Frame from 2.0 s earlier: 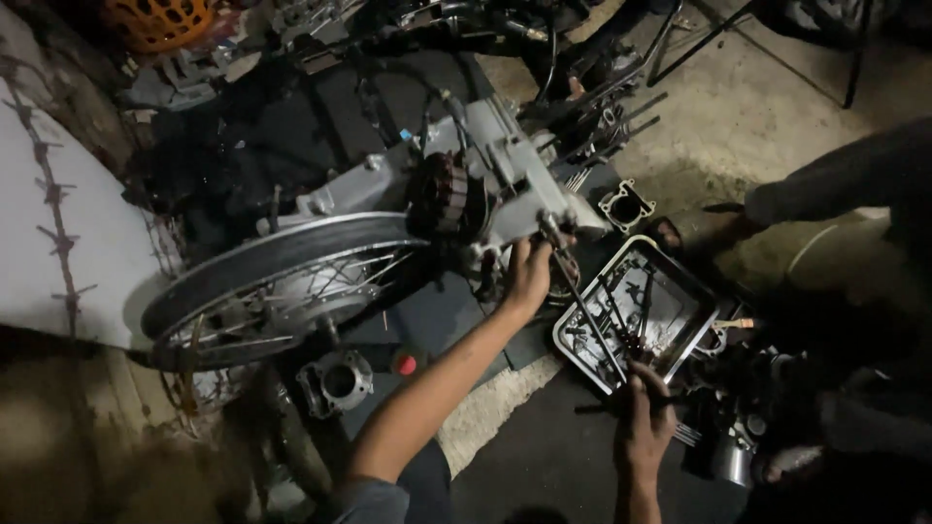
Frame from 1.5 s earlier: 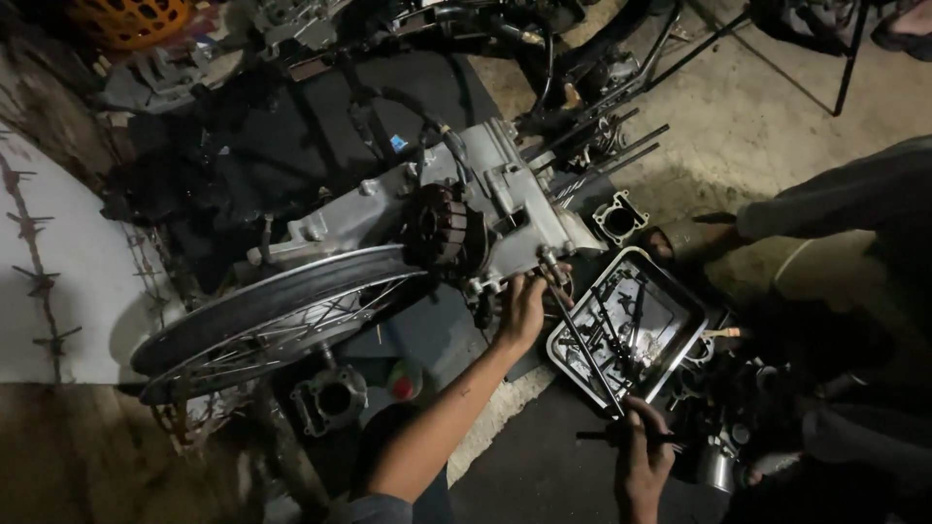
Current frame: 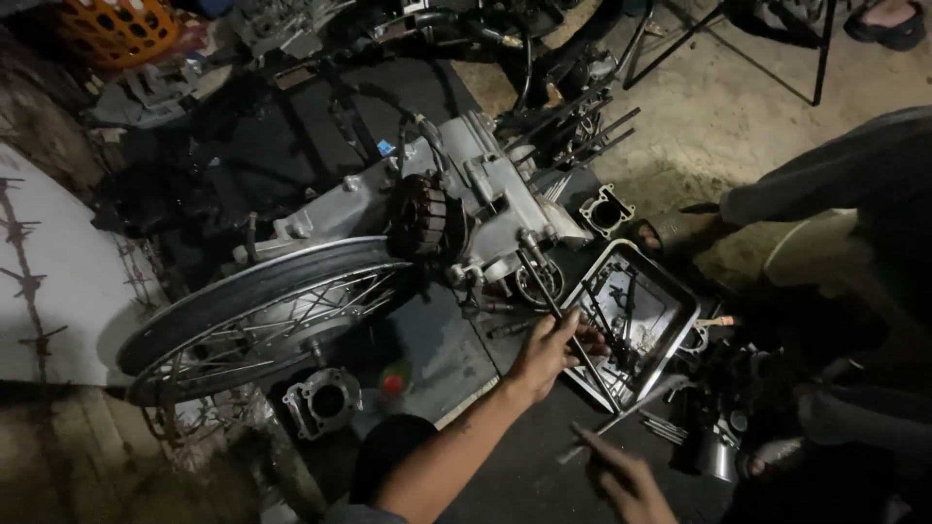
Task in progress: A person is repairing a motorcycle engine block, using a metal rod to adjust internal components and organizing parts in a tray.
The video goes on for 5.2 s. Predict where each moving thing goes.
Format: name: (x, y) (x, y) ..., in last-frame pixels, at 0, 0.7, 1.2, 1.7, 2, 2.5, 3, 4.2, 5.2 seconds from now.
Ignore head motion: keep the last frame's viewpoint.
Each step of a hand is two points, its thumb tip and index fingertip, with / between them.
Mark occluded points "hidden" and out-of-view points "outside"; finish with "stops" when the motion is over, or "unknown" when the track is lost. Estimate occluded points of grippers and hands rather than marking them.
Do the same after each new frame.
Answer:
left hand: (578, 314)/(587, 324) (565, 291)/(567, 314) (558, 276)/(564, 267) (554, 269)/(564, 267) (555, 265)/(557, 253) (551, 257)/(558, 259) (535, 258)/(540, 277) (507, 246)/(508, 237) (542, 282)/(558, 303)
right hand: (601, 483)/(576, 433) (600, 472)/(598, 457) (607, 443)/(607, 412) (621, 434)/(615, 402) (615, 446)/(604, 427) (608, 487)/(598, 449) (594, 420)/(598, 383) (620, 429)/(619, 415) (646, 437)/(646, 429)

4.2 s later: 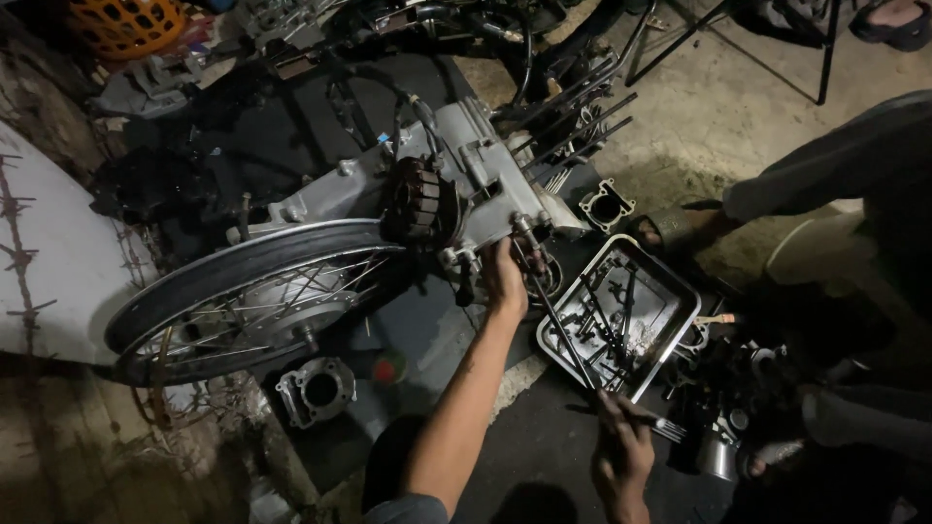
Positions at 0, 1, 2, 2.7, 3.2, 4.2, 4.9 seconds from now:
T-handle socket wrench: (564, 332) (565, 344) (568, 344) (562, 343) (560, 339) (643, 400) (772, 503)
left hand: (506, 239)/(508, 230) (539, 274)/(554, 295) (543, 251)/(551, 285) (511, 258)/(511, 243) (508, 243)/(513, 240) (580, 301)/(580, 294) (576, 370)/(572, 372)
right hand: (611, 425)/(611, 410) (636, 432)/(637, 425) (586, 448)/(578, 450) (589, 424)/(584, 422) (589, 428)/(589, 410) outside/(721, 517) outside

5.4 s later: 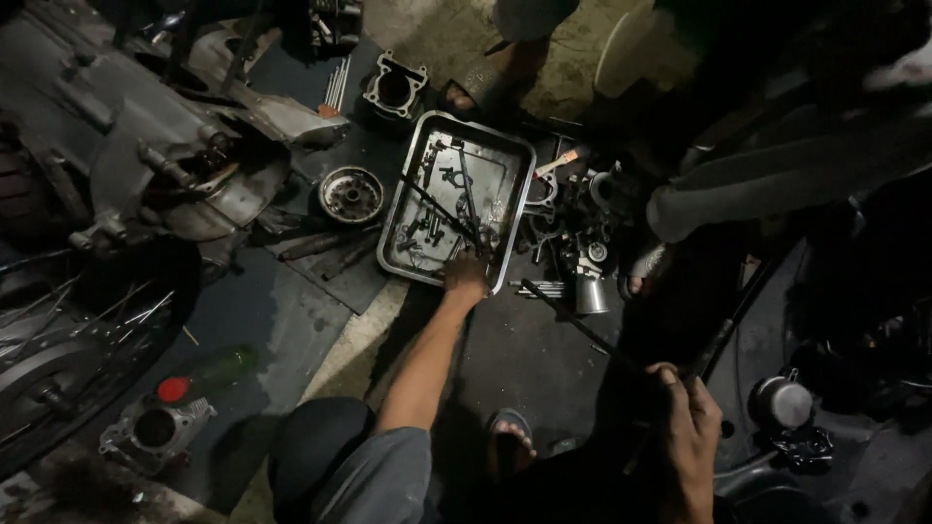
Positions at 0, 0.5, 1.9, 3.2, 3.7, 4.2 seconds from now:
T-handle socket wrench: (597, 341) (597, 338) (500, 317) (292, 281) (295, 275) (275, 271)
left hand: (478, 274)/(472, 266) (487, 268)/(484, 271) (395, 239)/(389, 226) (157, 195)/(161, 182) (160, 189)/(173, 182) (164, 184)/(168, 178)
right hand: (669, 376)/(648, 373) (661, 371)/(643, 369) (599, 388)/(588, 377) (377, 356)/(375, 323) (370, 345)/(368, 316) (330, 336)/(325, 306)

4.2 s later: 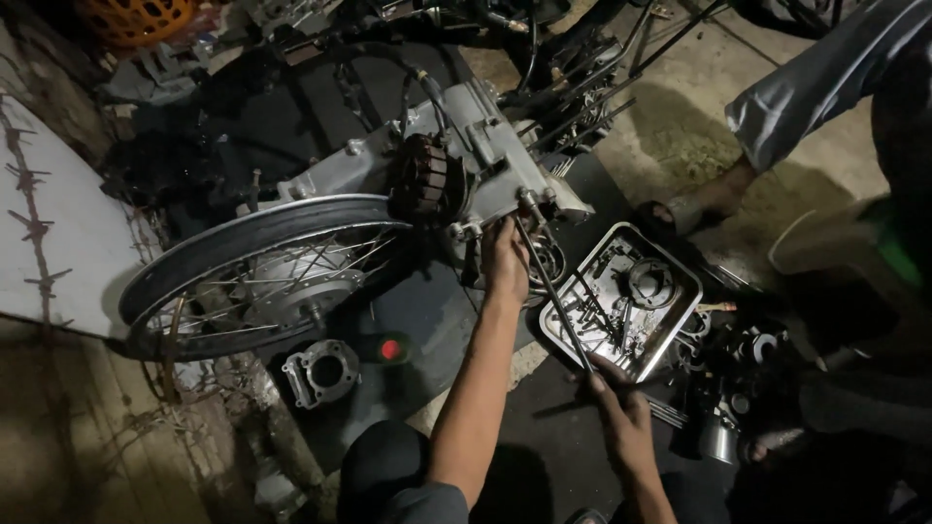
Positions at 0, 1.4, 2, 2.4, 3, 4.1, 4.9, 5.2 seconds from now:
T-handle socket wrench: (561, 313) (572, 338) (570, 325) (568, 326) (574, 332) (574, 334) (561, 333) (563, 333)
left hand: (508, 221)/(511, 218) (570, 307)/(567, 303) (561, 285)/(559, 288) (557, 284)/(556, 288) (557, 277)/(554, 282) (574, 315)/(572, 308) (562, 302)/(561, 302) (559, 307)/(557, 307)
right hand: (596, 381)/(586, 356) (563, 430)/(542, 441) (593, 434)/(591, 394) (563, 439)/(553, 405) (618, 423)/(631, 375) (609, 397)/(585, 426) (564, 459)/(559, 411) (603, 426)/(614, 380)

